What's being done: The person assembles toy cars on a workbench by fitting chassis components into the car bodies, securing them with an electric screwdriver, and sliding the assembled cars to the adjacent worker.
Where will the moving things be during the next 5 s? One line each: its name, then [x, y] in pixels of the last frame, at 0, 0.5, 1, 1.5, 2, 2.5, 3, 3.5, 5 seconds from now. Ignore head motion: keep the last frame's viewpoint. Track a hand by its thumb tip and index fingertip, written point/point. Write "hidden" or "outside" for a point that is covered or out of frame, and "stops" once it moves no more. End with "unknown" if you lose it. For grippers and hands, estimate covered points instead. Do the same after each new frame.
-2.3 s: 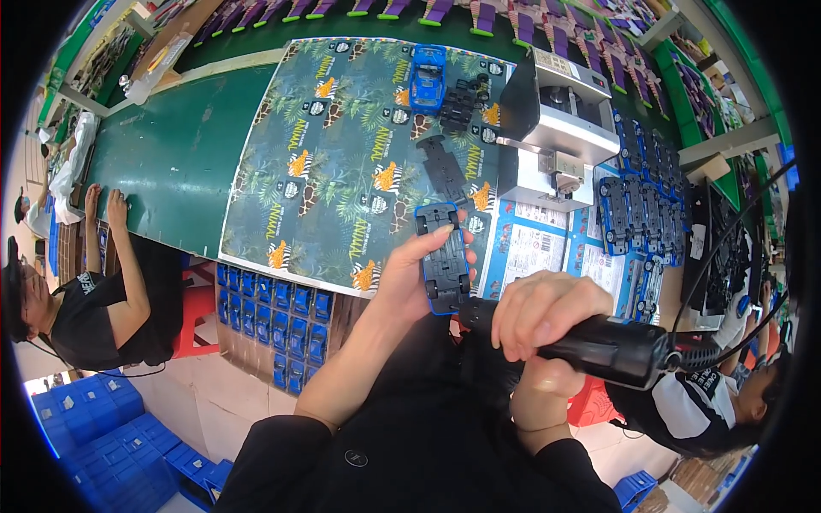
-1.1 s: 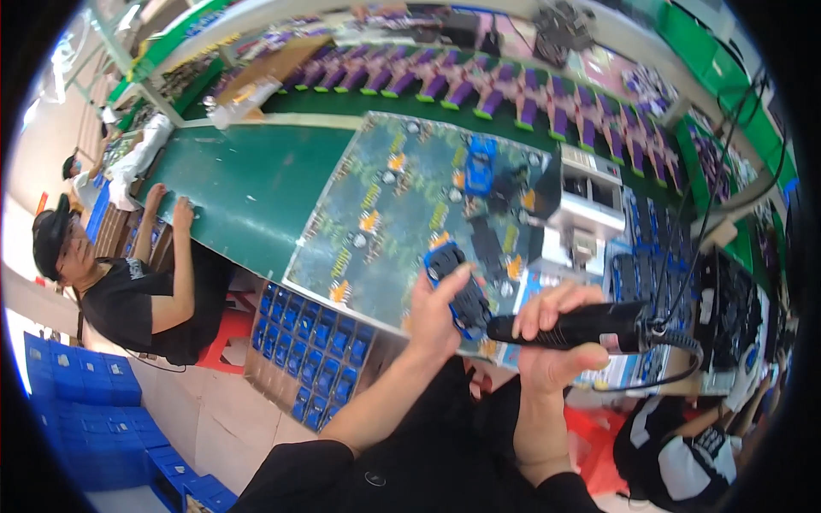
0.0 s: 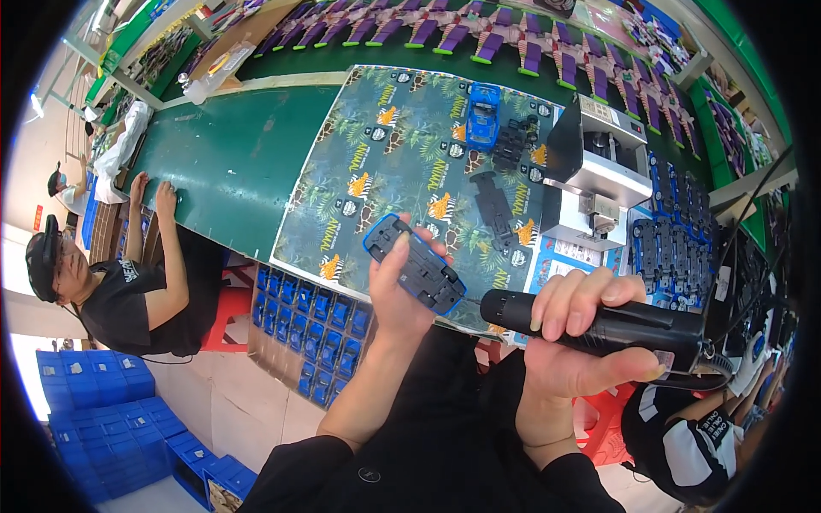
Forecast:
blue toy car body: [414, 265] [421, 261] [449, 257] [401, 243] [412, 189] [341, 136] [351, 146] [369, 151] [424, 250]
black car chassis plate: [416, 265] [422, 261] [452, 257] [402, 242] hidden hidden hidden hidden [428, 248]
black electric screwdriver: [597, 326] [581, 315] [569, 327] [592, 310] [608, 307] [600, 295] [593, 292] [593, 293] [511, 316]
left hand: [398, 241]/[405, 217] [402, 235]/[415, 215] [446, 225]/[454, 224] [340, 208]/[409, 206] [427, 227]/[416, 171] [366, 162]/[341, 122] [365, 156]/[339, 125] [386, 176]/[369, 140] [424, 228]/[436, 221]
right hand: [658, 388]/[607, 292] [620, 384]/[580, 290] [609, 380]/[572, 298] [675, 363]/[624, 277] [678, 350]/[629, 279] [677, 318]/[625, 263] [667, 311]/[616, 265] [669, 314]/[616, 267] [536, 390]/[527, 268]

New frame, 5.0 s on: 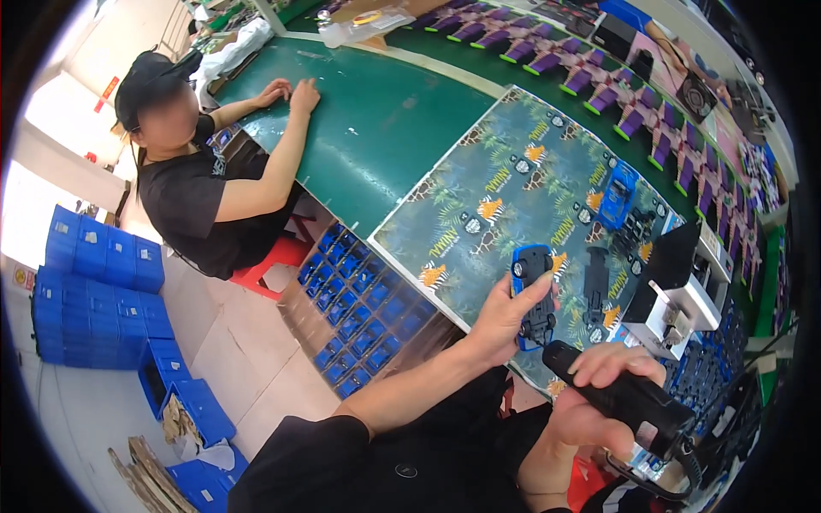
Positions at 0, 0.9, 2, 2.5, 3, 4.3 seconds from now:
blue toy car body: [532, 298] [539, 305] [546, 347] [573, 358] [571, 360] [557, 366]
black car chassis plate: [536, 298] [540, 305] [546, 349] [575, 361] [574, 361] [558, 366]
black electric screwdriver: [618, 396] [674, 414] [693, 394] [675, 416] [680, 403] [697, 402]
left hand: [544, 279]/[550, 275] [516, 266]/[558, 275] [535, 312]/[567, 331] [577, 333]/[589, 336] [575, 324]/[594, 343] [538, 336]/[578, 339]
right hand: [618, 458]/[639, 361] [672, 424]/[678, 394] [686, 461]/[709, 356] [689, 479]/[724, 364] [700, 447]/[733, 343] [690, 432]/[684, 391]

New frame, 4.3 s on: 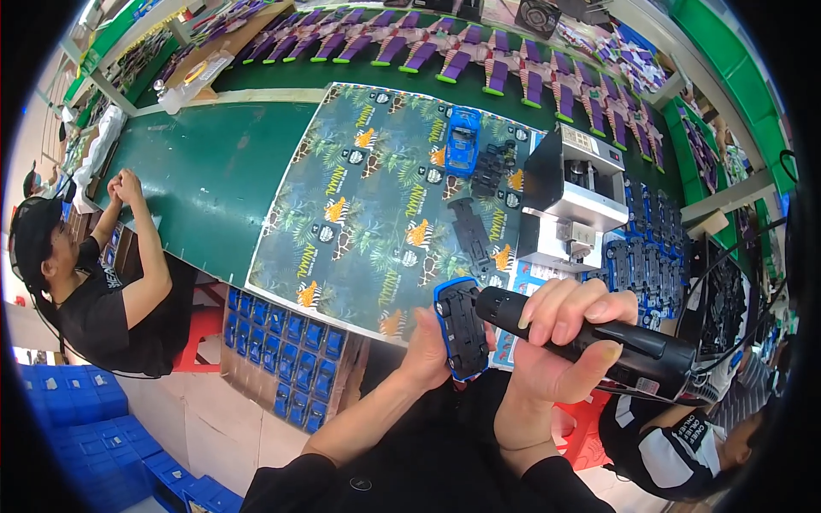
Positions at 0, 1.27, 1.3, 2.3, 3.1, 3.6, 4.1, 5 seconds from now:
blue toy car body: [460, 330] [408, 261] [405, 261] [431, 319] [441, 332] [437, 326] [399, 291] [400, 282]
black car chassis plate: [462, 330] [413, 258] [410, 258] [434, 318] [442, 332] [439, 326] [403, 290] [406, 284]
black electric screwdriver: [588, 336] [614, 274] [611, 272] [608, 304] stops
left hand: [418, 312]/[477, 294] [370, 223]/[426, 230] [364, 221]/[423, 228] [388, 274]/[448, 280] [409, 280]/[463, 305] [409, 274]/[464, 302] [354, 273]/[413, 258] [355, 276]/[398, 247]
right hand: [621, 357]/[593, 312] [674, 279]/[637, 232] [667, 274]/[632, 229] [425, 297]/[430, 270] [444, 295]/[446, 281] [435, 294]/[434, 281] [446, 332]/[440, 339] [449, 301]/[450, 315]

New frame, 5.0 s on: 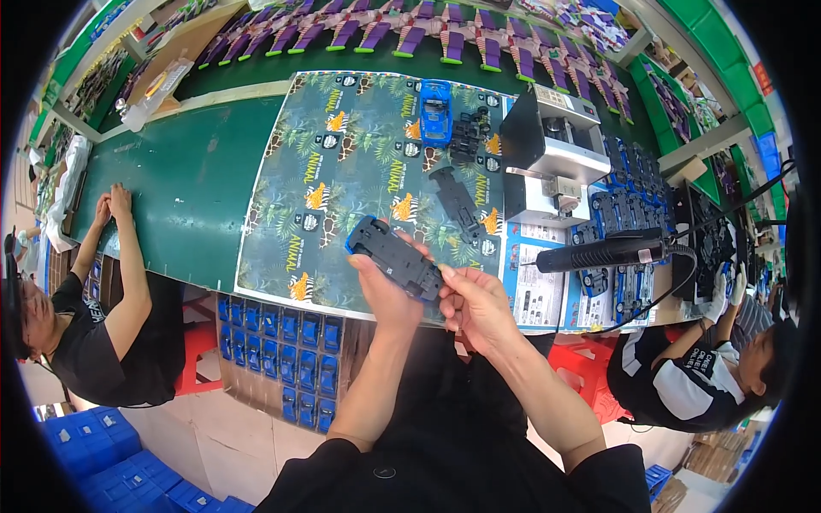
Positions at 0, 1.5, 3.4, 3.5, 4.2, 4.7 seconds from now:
blue toy car body: [394, 259] [386, 222] stops
black car chassis plate: [399, 260] [449, 278] [452, 284] stops
black electric screwdriver: [604, 253] [604, 253] [608, 250] [607, 249] [580, 278] [577, 275]
left hand: [347, 260]/[385, 225] [383, 205]/[361, 183] [458, 306]/[469, 282] stops
right hand: [446, 271]/[449, 286] [474, 311]/[493, 277] [612, 262]/[612, 268] [614, 244]/[614, 252] [519, 279]/[537, 269] [517, 283]/[535, 271]

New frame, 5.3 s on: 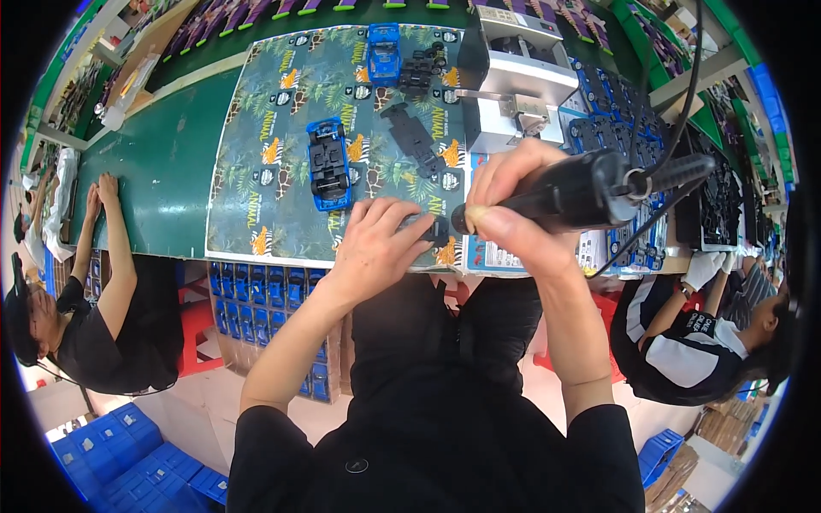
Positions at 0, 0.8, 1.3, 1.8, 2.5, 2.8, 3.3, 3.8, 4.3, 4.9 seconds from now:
black car chassis plate: [410, 226] hidden hidden [412, 224] [413, 225] [410, 225] [410, 245] [427, 265] [432, 268] [434, 298]
black electric screwdriver: [549, 199] [548, 217] [539, 211] [525, 214] [544, 216] [552, 213] [574, 175] [576, 166] [576, 169] [578, 174]
right hand: [471, 221]/[490, 203] [462, 222]/[484, 207] [467, 227]/[485, 206] [459, 229]/[481, 213] [461, 226]/[477, 210] [475, 227]/[496, 210] [526, 167]/[537, 162] [545, 153]/[562, 124] [543, 178]/[559, 149] [519, 255]/[527, 231]

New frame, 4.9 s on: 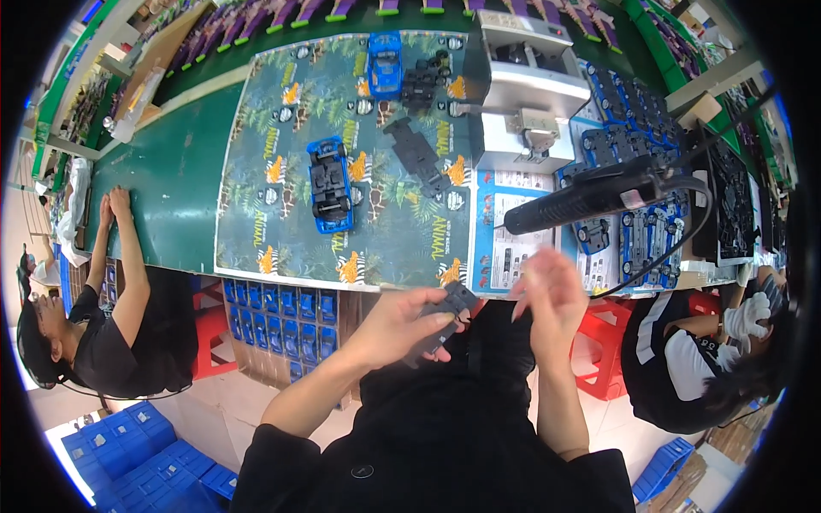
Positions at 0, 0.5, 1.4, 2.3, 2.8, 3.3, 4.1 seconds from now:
black car chassis plate: [437, 319] [440, 337] [461, 338] [439, 318] [440, 318] [445, 323] [474, 317]
black electric screwdriver: [588, 196] [588, 196] [588, 196] [576, 266] [551, 277] [505, 307] [544, 289]
left hand: [449, 317]/[458, 303] [447, 336]/[454, 329] [463, 349]/[470, 317] [450, 313]/[461, 305] [453, 313]/[465, 308] [460, 312]/[469, 318] [490, 307]/[493, 317]
right hand: [526, 279]/[536, 252] [478, 316]/[466, 312] [475, 321]/[474, 308] [565, 272]/[566, 246] [511, 284]/[530, 264] [460, 330]/[466, 297] [509, 292]/[530, 272]

